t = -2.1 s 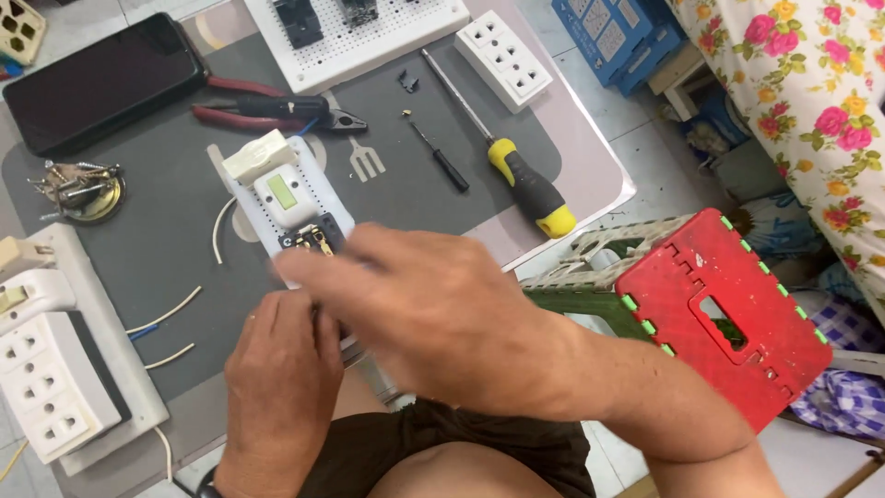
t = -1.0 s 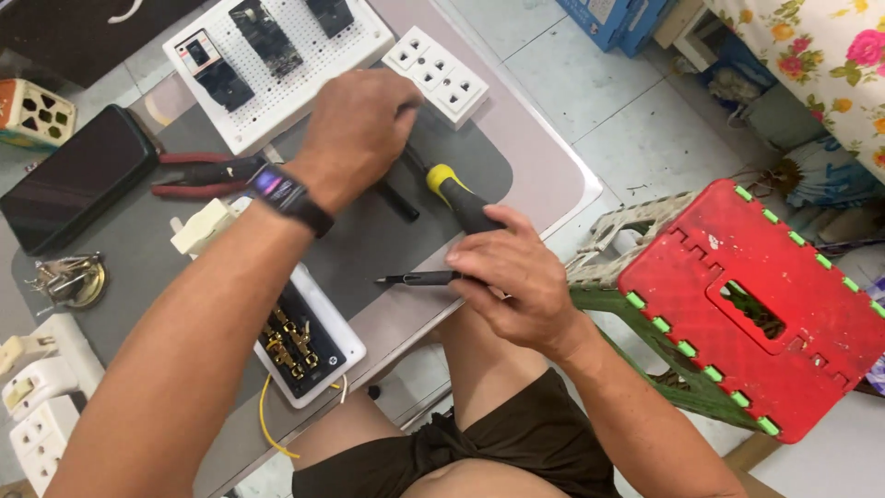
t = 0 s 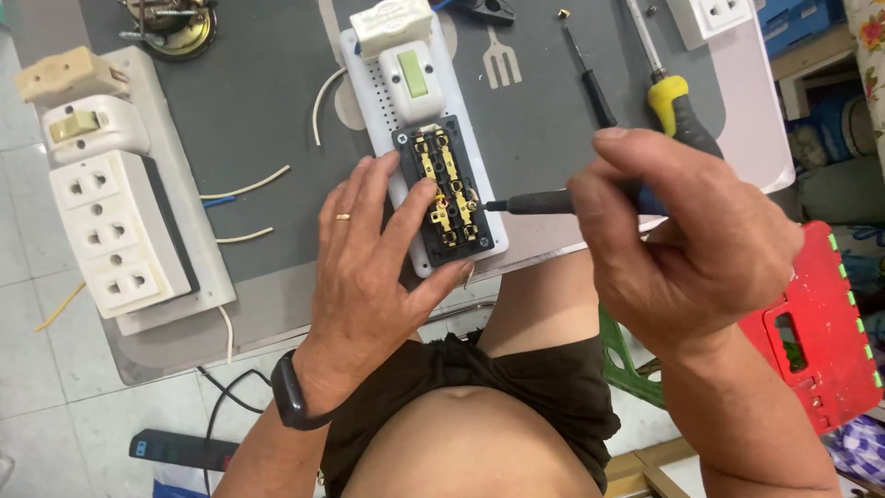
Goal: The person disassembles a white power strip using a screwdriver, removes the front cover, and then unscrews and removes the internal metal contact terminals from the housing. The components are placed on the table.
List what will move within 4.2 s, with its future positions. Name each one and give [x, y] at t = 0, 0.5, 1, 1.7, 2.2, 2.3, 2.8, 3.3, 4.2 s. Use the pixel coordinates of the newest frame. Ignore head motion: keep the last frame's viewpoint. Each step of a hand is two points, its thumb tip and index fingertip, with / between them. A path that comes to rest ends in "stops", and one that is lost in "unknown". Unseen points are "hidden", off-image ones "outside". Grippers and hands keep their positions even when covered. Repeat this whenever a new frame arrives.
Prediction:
black precision screwdriver with blue cap: [567, 202] [548, 169] [515, 183] [469, 204] [471, 203] [471, 203] [504, 185] [501, 204] hidden
left hand: [468, 257]/[429, 188] [468, 260]/[430, 192] [465, 261]/[430, 196] [461, 260]/[428, 195] [460, 261]/[427, 195] [459, 261]/[427, 196] [465, 265]/[418, 191] [462, 205]/[474, 209] [475, 227]/[470, 204]
right hand: [602, 158]/[612, 144] [517, 133]/[535, 145] [479, 156]/[468, 148] [480, 154]/[466, 138] [453, 186]/[432, 138] [498, 165]/[418, 136] [467, 186]/[443, 121] [511, 190]/[447, 144] [516, 181]/[496, 164]

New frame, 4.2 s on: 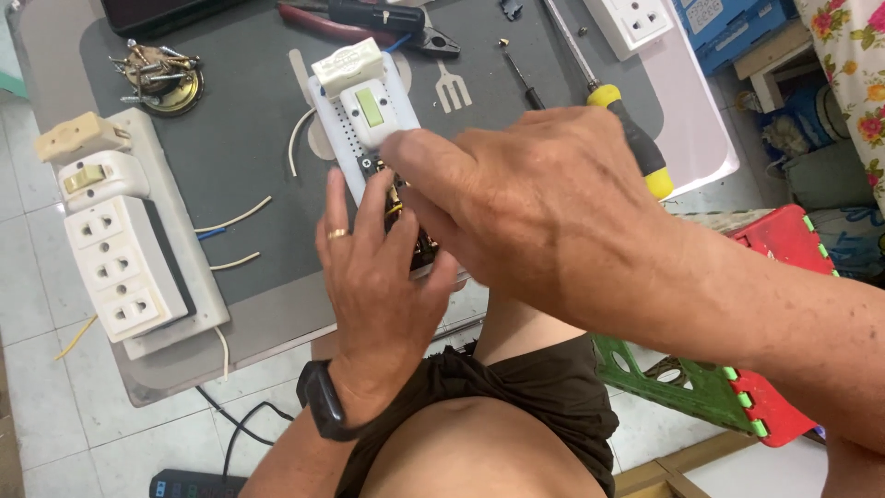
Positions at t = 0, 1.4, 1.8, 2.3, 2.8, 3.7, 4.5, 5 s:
black precision screwdriver with blue cap: hidden hidden hidden [415, 169] [423, 181] hidden [399, 135] [410, 122]
left hand: [434, 233]/[425, 212] [441, 201]/[423, 193] [489, 178]/[466, 164] [463, 169]/[437, 154] [403, 182]/[374, 168] [421, 208]/[422, 182] [425, 211]/[430, 211] [395, 198]/[394, 187]
right hand: [443, 184]/[417, 171] [418, 190]/[369, 177] [437, 239]/[392, 140] [420, 269]/[383, 153] [442, 187]/[386, 160] [419, 202]/[383, 177] [465, 173]/[445, 130] [465, 117]/[471, 112]

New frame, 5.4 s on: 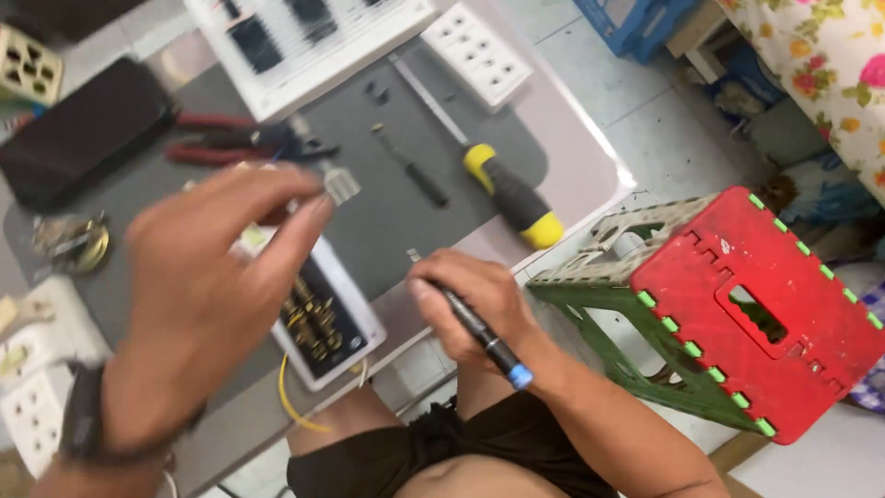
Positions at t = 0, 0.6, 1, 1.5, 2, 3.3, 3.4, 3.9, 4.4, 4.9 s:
black precision screwdriver with blue cap: [473, 324] [490, 312] [451, 310] [419, 228] [330, 304] [376, 258] [374, 266] [337, 292] [336, 286] [366, 262]
short yellow wire: [283, 397] [283, 397] [283, 397] [283, 397] [321, 379] [451, 124] [458, 109] stops
short white wire: [362, 372] [362, 372] [362, 372] [362, 372] [362, 372] [362, 372] [362, 372] [358, 367] [128, 242] [419, 99]
left hand: [327, 201]/[329, 201] [395, 42]/[390, 70] [156, 357]/[153, 345] [297, 324]/[294, 309] [220, 316]/[231, 319] [244, 204]/[242, 187] [232, 291]/[220, 265] [283, 316]/[278, 334] [138, 249]/[171, 267] [385, 53]/[383, 78]
right hand: [418, 282]/[411, 285] [423, 262]/[426, 276] [381, 262]/[385, 272] [388, 266]/[378, 243] [320, 330]/[304, 298] [360, 294]/[352, 274] [354, 298]/[346, 275] [341, 317]/[317, 299] [333, 321]/[316, 274] [344, 284]/[349, 264]

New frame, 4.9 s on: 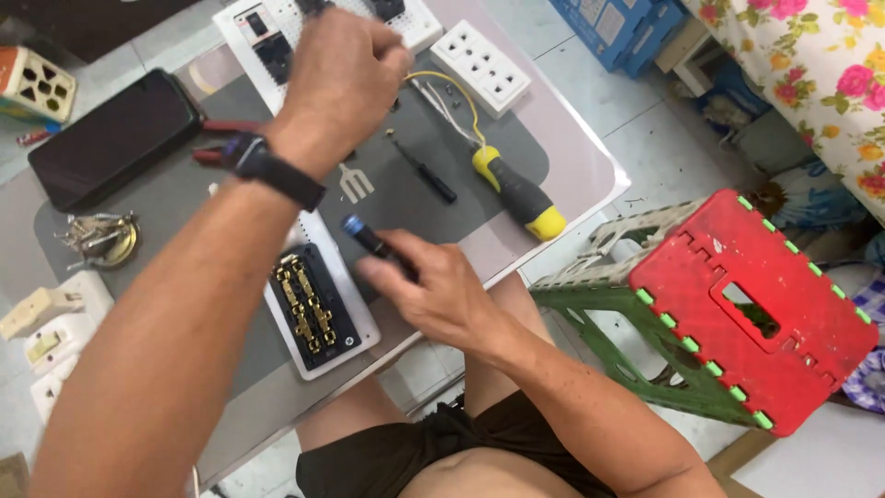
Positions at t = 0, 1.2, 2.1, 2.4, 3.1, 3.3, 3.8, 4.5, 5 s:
black precision screwdriver with blue cap: [383, 250] [399, 249] [326, 287] [324, 288] [206, 314] [211, 314] [177, 352] [174, 322] [194, 352]
short white wire: [431, 97] [374, 155] stops
left hand: [400, 55]/[398, 78] [350, 337]/[275, 320] [346, 351]/[276, 318] [344, 350]/[275, 318] [338, 346]/[274, 320] [325, 350]/[277, 318] [337, 345]/[275, 319] [329, 349]/[271, 319] [340, 349]/[274, 320]
right hand: [364, 270]/[365, 254] [402, 240]/[390, 187] [320, 275]/[317, 246] [318, 272]/[308, 245] [183, 323]/[178, 327] [209, 334]/[203, 330] [185, 333]/[195, 350] [113, 285]/[205, 293] [139, 318]/[177, 268]

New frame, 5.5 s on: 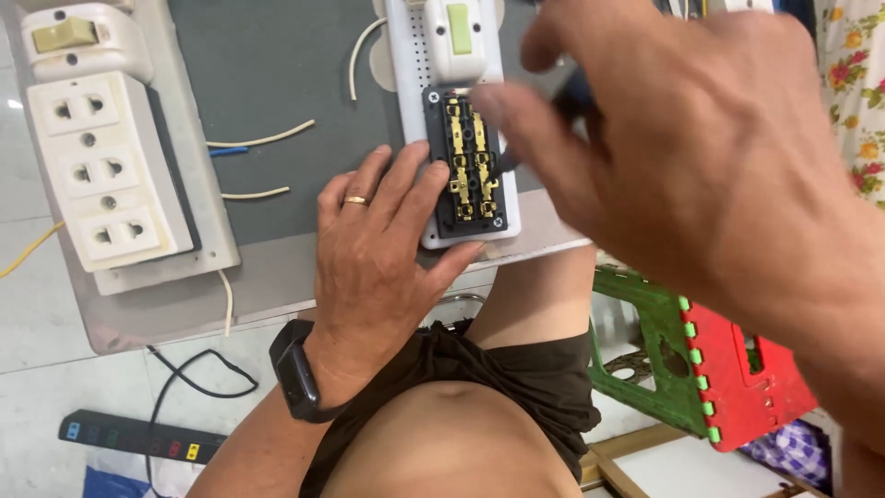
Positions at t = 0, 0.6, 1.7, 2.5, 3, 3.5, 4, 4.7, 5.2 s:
black precision screwdriver with blue cap: [560, 108] [508, 170] [572, 125] [594, 99] [587, 77] [586, 76] [506, 86] [518, 92] [533, 69]
left hand: [483, 239]/[439, 171] [484, 242]/[440, 174] [484, 241]/[437, 168] [491, 242]/[453, 173] [500, 229]/[480, 172] [499, 230]/[478, 172] [504, 225]/[467, 161] [500, 218]/[468, 165] [498, 224]/[466, 170]
right hand: [526, 97]/[526, 78] [521, 151]/[476, 108] [546, 130]/[513, 64] [609, 68]/[577, 2] [585, 38]/outside [571, 48]/[562, 2] outside [510, 16]/outside [563, 22]/outside

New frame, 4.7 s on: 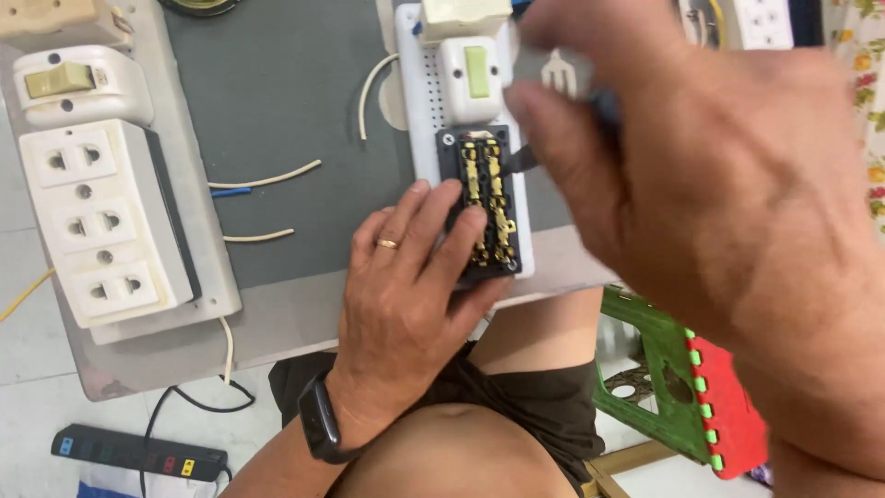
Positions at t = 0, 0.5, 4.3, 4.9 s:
black precision screwdriver with blue cap: [532, 155] [552, 145] [556, 151] [586, 135]
left hand: [510, 272]/[477, 217] [507, 273]/[475, 223] [500, 278]/[449, 217] [502, 277]/[450, 217]
right hand: [526, 82]/[553, 21] [586, 101]/[549, 55] [596, 166]/[580, 129] [590, 117]/[619, 102]

